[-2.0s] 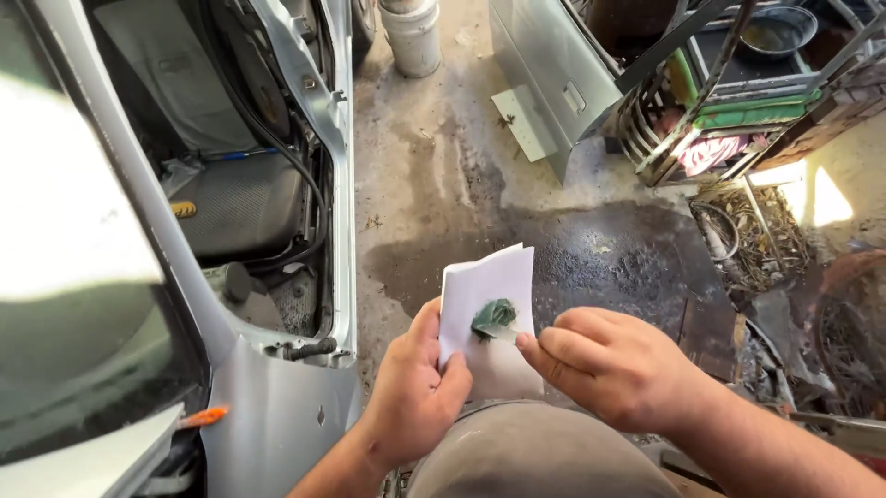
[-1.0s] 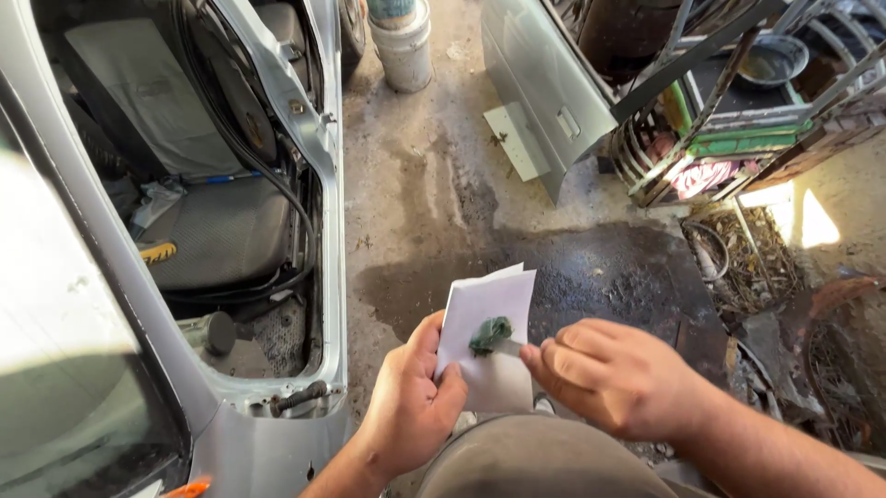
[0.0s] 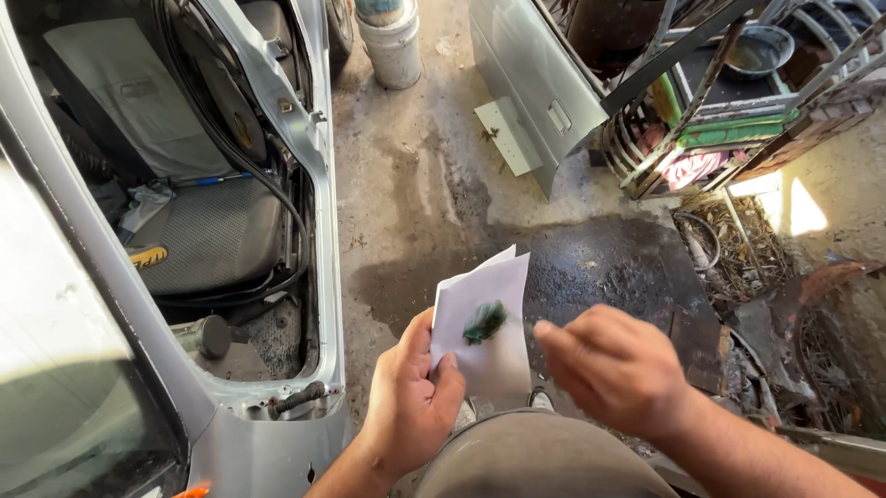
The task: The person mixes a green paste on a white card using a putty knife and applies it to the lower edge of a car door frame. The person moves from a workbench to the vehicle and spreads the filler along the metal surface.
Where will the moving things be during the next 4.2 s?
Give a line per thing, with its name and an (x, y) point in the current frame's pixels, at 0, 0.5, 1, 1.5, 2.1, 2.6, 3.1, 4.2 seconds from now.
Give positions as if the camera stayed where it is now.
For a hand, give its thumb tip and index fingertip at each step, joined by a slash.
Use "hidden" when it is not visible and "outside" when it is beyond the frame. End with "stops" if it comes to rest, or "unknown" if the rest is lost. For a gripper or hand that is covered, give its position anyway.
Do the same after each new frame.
white folded card with green paste: (483, 325) (477, 301) (470, 308) (476, 297) (475, 314) (480, 325) (517, 329) (465, 213)
small metal putty knife: (513, 315) (513, 305) (491, 338) (498, 319) (513, 317) (507, 348) (549, 333) (496, 224)
left hand: (451, 366)/(460, 314) (453, 355)/(446, 299) (442, 354)/(435, 288) (453, 352)/(439, 293) (444, 356)/(443, 289) (450, 365)/(450, 298) (488, 374)/(482, 308) (451, 256)/(431, 198)
right hand: (540, 352)/(535, 335) (536, 328)/(530, 318) (521, 355)/(509, 335) (520, 338)/(516, 335) (538, 338)/(528, 325) (533, 362)/(524, 352) (573, 354)/(559, 335) (520, 219)/(515, 223)

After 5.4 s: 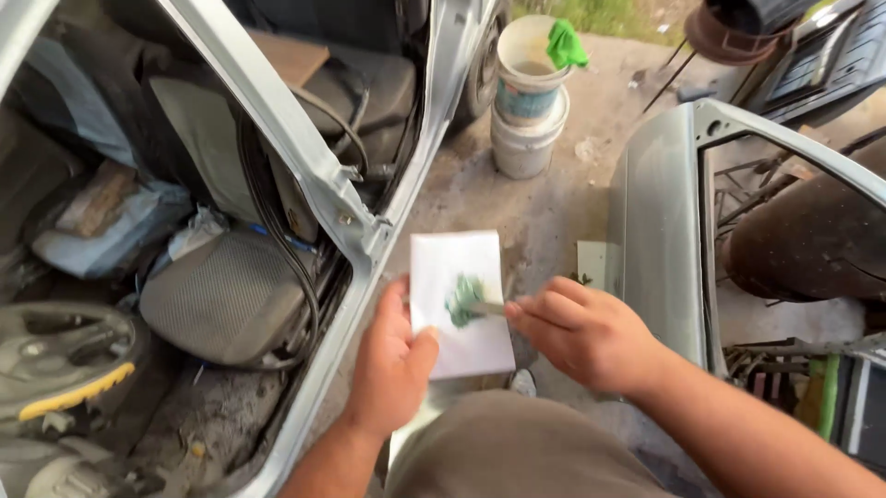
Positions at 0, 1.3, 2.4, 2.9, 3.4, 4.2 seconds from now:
white folded card with green paste: (461, 304) (423, 94) (437, 91) (444, 99) (424, 81) (429, 62)
small metal putty knife: (496, 308) (464, 74) (476, 43) (470, 60) (508, 51) (442, 73)
left hand: (427, 344)/(424, 278) (392, 120)/(400, 78) (410, 118)/(429, 66) (416, 126)/(434, 76) (402, 114)/(413, 60) (410, 104)/(416, 45)
right hand: (522, 330)/(509, 318) (490, 73)/(481, 71) (491, 43)/(494, 39) (492, 67)/(487, 54) (525, 51)/(526, 45) (465, 91)/(447, 70)

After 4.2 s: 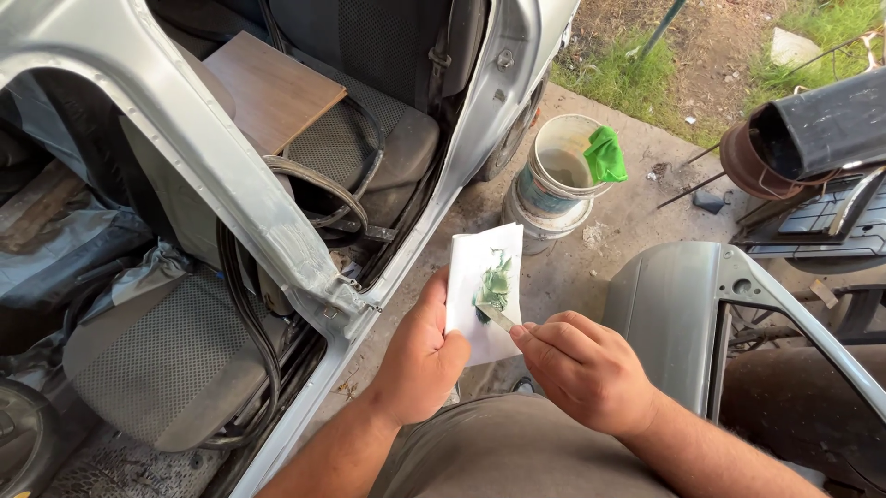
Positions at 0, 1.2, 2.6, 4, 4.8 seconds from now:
white folded card with green paste: (486, 293) (494, 305) (439, 224) (461, 275) (472, 280)
small metal putty knife: (501, 320) (518, 186) (451, 220) (456, 203) (444, 222)
left hand: (451, 345)/(471, 262) (481, 322)/(480, 301) (434, 241)/(431, 217) (449, 286)/(447, 270) (456, 292)/(463, 276)
right hand: (527, 348)/(511, 329) (535, 185)/(531, 183) (457, 223)/(457, 221) (465, 205)/(464, 202) (449, 222)/(452, 223)

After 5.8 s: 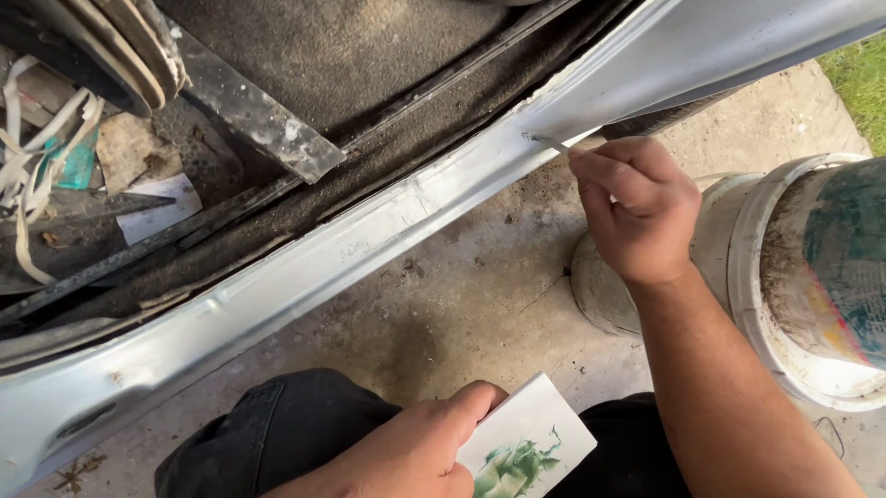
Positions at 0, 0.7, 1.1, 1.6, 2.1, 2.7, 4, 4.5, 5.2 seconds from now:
white folded card with green paste: (521, 459) (515, 451) (518, 450) (520, 453) (516, 450) (519, 445) (512, 444) stops
small metal putty knife: (554, 144) (542, 140) (543, 146) (564, 154) (543, 136) (553, 142) (551, 143) (544, 160) (541, 136)
right hand: (580, 160)/(577, 160) (557, 157)/(555, 156) (560, 158)/(556, 160) (588, 156)/(587, 171) (561, 149)/(560, 153) (577, 153)/(573, 157) (570, 148)/(574, 166) (564, 167)/(559, 171) (561, 147)/(557, 147)

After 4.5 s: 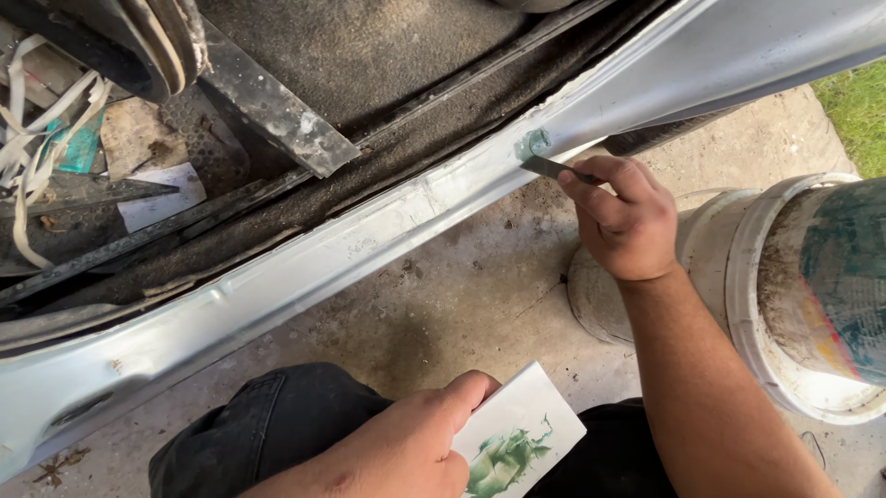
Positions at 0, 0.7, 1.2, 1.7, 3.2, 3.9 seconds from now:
small metal putty knife: (551, 169) (550, 145) (568, 160) (560, 154) (588, 167) (552, 160)
right hand: (571, 177)/(566, 180) (569, 157)/(565, 157) (590, 166)/(590, 176) (582, 159)/(580, 170) (605, 174)/(608, 187) (572, 167)/(573, 177)

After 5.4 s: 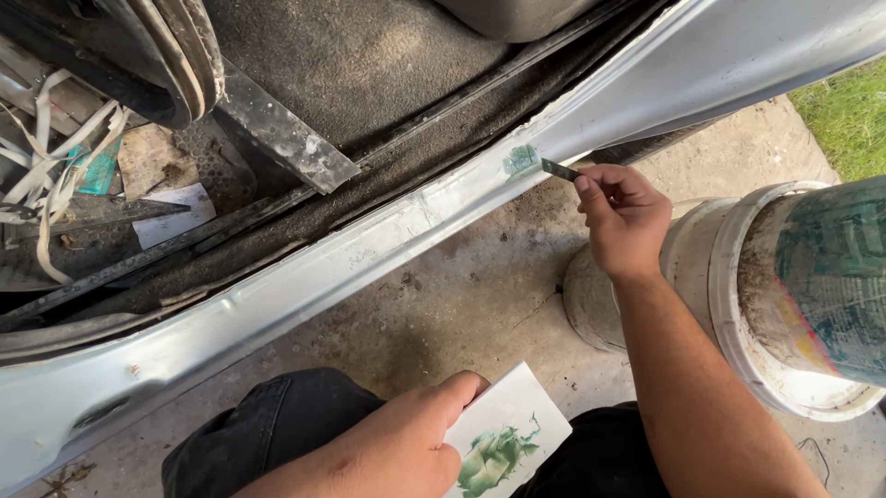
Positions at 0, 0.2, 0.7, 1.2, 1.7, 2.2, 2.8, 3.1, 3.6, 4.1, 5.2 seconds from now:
white folded card with green paste: (500, 444) (499, 443) (499, 443) (501, 447) (501, 447) (503, 449) (499, 447) (498, 447) (452, 305) (398, 270) (418, 312)
small metal putty knife: (561, 172) (538, 182) (554, 172) (549, 178) (511, 194) (518, 190) (516, 179) (504, 206) (482, 252) (452, 315) (559, 176)
left hand: (432, 447)/(485, 417) (431, 445)/(487, 413) (433, 445)/(486, 414) (430, 450)/(486, 420) (433, 453)/(487, 421) (434, 457)/(489, 424) (432, 449)/(486, 418) (429, 449)/(483, 418) (413, 360)/(438, 278) (381, 338)/(373, 250) (376, 364)/(385, 282)
right hand: (579, 184)/(581, 177) (555, 191)/(556, 186) (574, 185)/(575, 177) (569, 190)/(568, 182) (533, 206)/(531, 198) (544, 202)/(543, 193) (539, 193)/(539, 185) (529, 212)/(528, 204) (563, 267)/(569, 257) (477, 349)/(481, 345) (572, 196)/(571, 199)

